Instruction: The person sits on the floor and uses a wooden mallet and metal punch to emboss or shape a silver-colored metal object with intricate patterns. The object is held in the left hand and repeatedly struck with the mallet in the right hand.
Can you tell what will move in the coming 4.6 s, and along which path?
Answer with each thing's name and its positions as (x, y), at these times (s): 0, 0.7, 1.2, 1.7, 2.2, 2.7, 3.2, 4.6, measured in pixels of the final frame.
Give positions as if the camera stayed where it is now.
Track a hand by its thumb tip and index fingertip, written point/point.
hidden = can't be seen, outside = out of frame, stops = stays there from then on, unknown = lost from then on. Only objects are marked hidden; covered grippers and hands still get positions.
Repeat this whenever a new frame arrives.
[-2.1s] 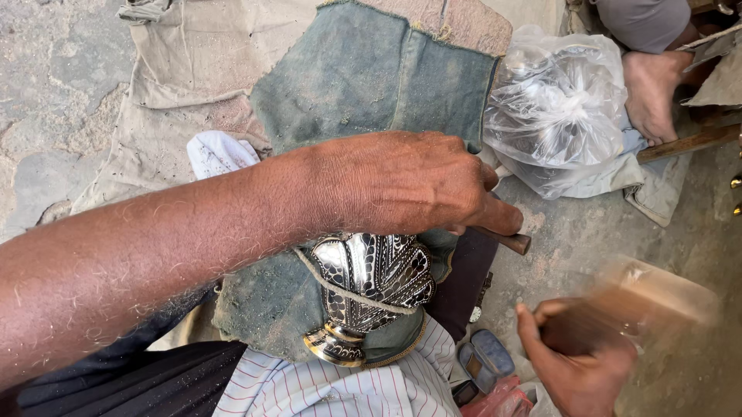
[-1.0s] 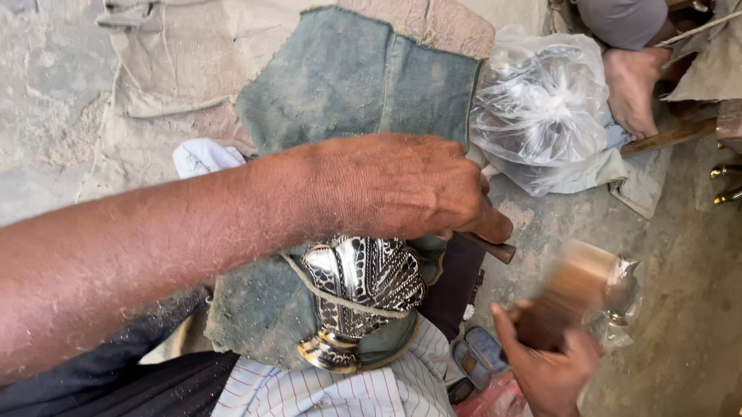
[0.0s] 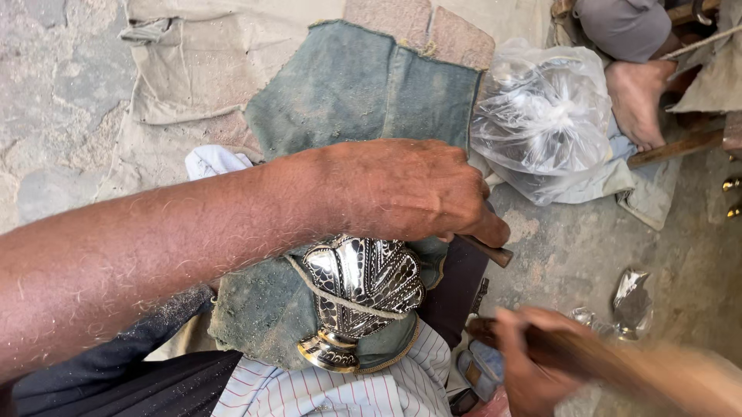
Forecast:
wooden mallet: (614, 365) (611, 280) (618, 241) (528, 266) (581, 293) (629, 215) (587, 87) (529, 111)
metal punch: (487, 249) (443, 210) (446, 217) (459, 249) (454, 253) (376, 161) (374, 170) (374, 192)
left hand: (474, 224)/(509, 233) (433, 236)/(452, 191) (430, 243)/(459, 197) (432, 268)/(478, 239) (458, 261)/(501, 240) (391, 194)/(374, 174) (393, 204)/(367, 184) (398, 211)/(364, 204)
right hand: (510, 318)/(543, 317) (546, 317)/(571, 271) (544, 265)/(567, 249) (524, 285)/(533, 273) (488, 284)/(512, 273) (560, 229)/(591, 202) (602, 155)/(602, 129) (603, 163)/(588, 137)

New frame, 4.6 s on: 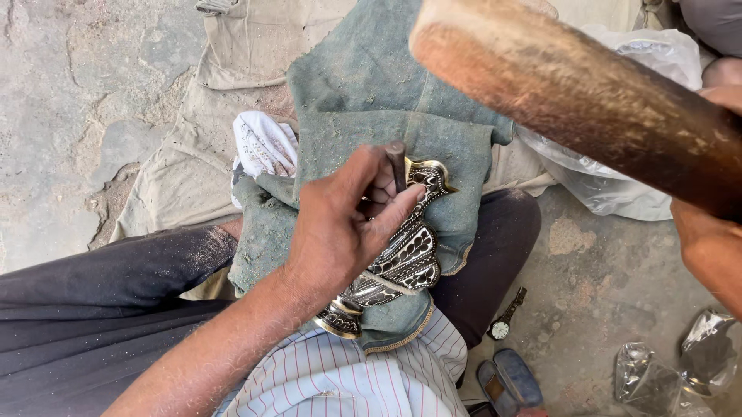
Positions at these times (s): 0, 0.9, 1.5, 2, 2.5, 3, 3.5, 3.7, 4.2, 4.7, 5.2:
wooden mallet: (591, 110) (563, 166) (587, 142) (573, 161) (668, 140) (596, 185) (667, 76) (552, 101) (683, 248) (619, 146) (678, 282)
metal punch: (398, 170) (427, 174) (436, 170) (439, 179) (447, 180) (455, 178) (400, 164) (408, 170) (444, 178) (457, 182) (453, 183)
left hand: (419, 193)/(386, 182) (432, 198)/(426, 158) (434, 204)/(436, 160) (437, 208)/(442, 163) (442, 213)/(451, 162) (442, 209)/(452, 163) (419, 193)/(389, 184) (424, 195)/(397, 181) (440, 216)/(447, 167) (448, 218)/(457, 169) (449, 218)/(458, 167)
right hand: (679, 176)/(662, 143) (646, 210)/(628, 167) (639, 198)/(646, 153) (635, 204)/(631, 177) (637, 216)/(624, 205) (641, 214)/(630, 204) (646, 175)/(645, 160) (648, 150)/(651, 133) (624, 165)/(648, 134) (604, 247)/(643, 226) (635, 223)/(663, 236)

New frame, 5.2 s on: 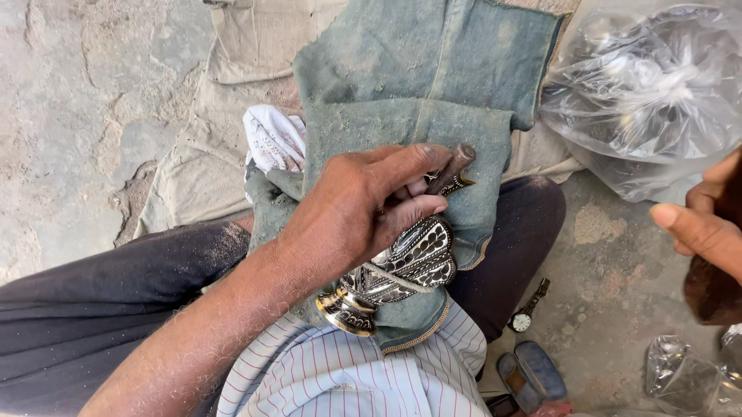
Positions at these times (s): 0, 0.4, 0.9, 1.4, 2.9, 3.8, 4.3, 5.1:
wooden mallet: (719, 272) (731, 165) (740, 277) (666, 119) (667, 328) (574, 296) (640, 335) (619, 327)
metal punch: (450, 170) (443, 168) (431, 164) (414, 142) (544, 208) (533, 221) (529, 230) (529, 233)
left hand: (447, 207)/(455, 152) (442, 209)/(438, 168) (438, 196)/(428, 165) (439, 174)/(429, 118) (506, 193)/(565, 181) (510, 186)/(562, 201) (511, 190)/(559, 207) (511, 196)/(560, 213)
right hand: (668, 209)/(701, 221) (653, 223)/(686, 225) (638, 218)/(668, 206) (645, 216)/(673, 203) (545, 312)/(565, 318) (510, 316)/(532, 313) (527, 307)/(544, 313) (520, 309)/(537, 309)

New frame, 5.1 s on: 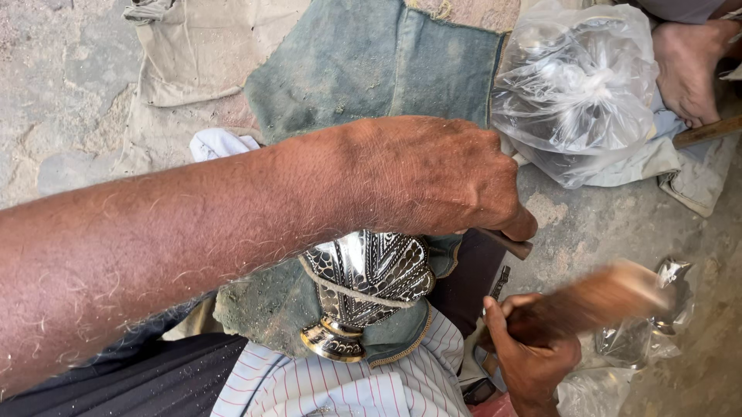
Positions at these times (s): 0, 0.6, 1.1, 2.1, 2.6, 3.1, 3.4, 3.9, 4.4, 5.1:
wooden mallet: (580, 307) (571, 303) (556, 286) (534, 274) (552, 266) outside (704, 167) outside (626, 196) (621, 205)
metal punch: (506, 242) (505, 232) (506, 232) (507, 221) (479, 172) (436, 155) (439, 157) (440, 166) (439, 174) (455, 182)
left hand: (486, 209)/(530, 220) (486, 196)/(521, 211) (485, 199)/(473, 197) (490, 192)/(525, 204) (451, 199)/(494, 152) (421, 183)/(445, 134) (425, 186)/(450, 133) (419, 195)/(453, 149) (418, 202)/(463, 153) (425, 199)/(483, 167)
right hand: (494, 302)/(509, 300) (492, 301)/(508, 296) (484, 300)/(501, 296) (485, 307)/(506, 300) (490, 302)/(507, 283) (651, 268)/(681, 249) (699, 247)/(730, 221) (656, 234)/(684, 223) (670, 236)/(686, 215) (648, 251)/(662, 226)

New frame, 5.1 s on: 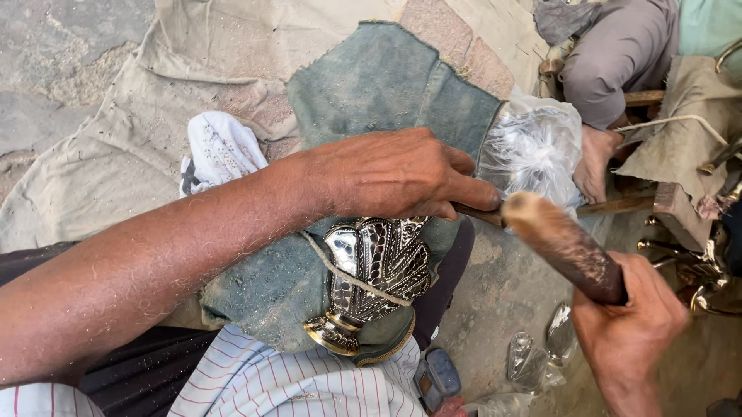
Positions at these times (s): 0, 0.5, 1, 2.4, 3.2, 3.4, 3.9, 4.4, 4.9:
wooden mallet: (566, 249) (674, 316) (671, 328) (549, 241) (571, 203) (668, 237) (622, 255) (581, 257) (546, 255)
metal punch: (478, 213) (478, 216) (477, 218) (493, 204) (448, 186) (449, 180) (470, 202) (477, 204) (478, 213)
left hand: (452, 223)/(500, 205) (453, 228)/(504, 209) (442, 225)/(492, 212) (469, 222)/(512, 194) (450, 206)/(469, 175) (442, 211)/(458, 175) (460, 226)/(478, 190) (459, 221)/(481, 188) (462, 225)/(487, 198)
right hand: (580, 283)/(593, 266) (582, 272)/(598, 268) (577, 275)/(592, 275) (547, 275)/(563, 258) (620, 251)/(637, 227) (607, 241)/(621, 242) (573, 254)/(591, 249) (541, 244)/(558, 241) (497, 261)/(508, 254)

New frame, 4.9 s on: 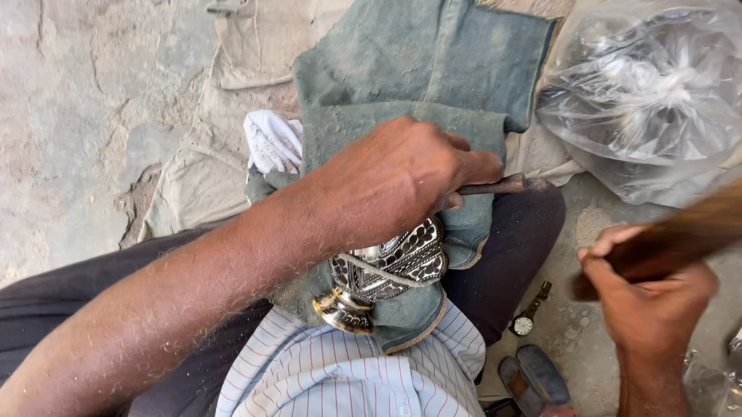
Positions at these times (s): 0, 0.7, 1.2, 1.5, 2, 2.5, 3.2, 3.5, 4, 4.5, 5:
wooden mallet: (672, 243) (677, 214) (592, 131) (582, 119) (554, 115) (694, 81) (641, 99) (585, 138) (643, 101) (714, 109) (721, 221)
metal punch: (489, 186) (402, 146) (402, 151) (397, 146) (401, 146) (414, 146) (428, 152) (429, 153) (426, 159) (436, 159) (426, 159)
left hand: (467, 203)/(502, 166) (421, 179)/(404, 145) (428, 170)/(401, 148) (420, 165)/(396, 125) (422, 168)/(401, 128) (428, 172)/(415, 131) (433, 181)/(430, 133) (433, 184)/(432, 133) (432, 188)/(434, 135) (431, 192)/(438, 143) (425, 192)/(439, 155)
right hand: (588, 252)/(603, 241) (581, 258)/(606, 238) (694, 211)/(698, 182) (731, 198)/(709, 135) (679, 180)/(679, 103) (699, 211)/(684, 149) (682, 194)/(685, 141) (697, 202)/(691, 138) (689, 201)/(688, 159) (676, 190)/(689, 166) (691, 202)/(715, 175)

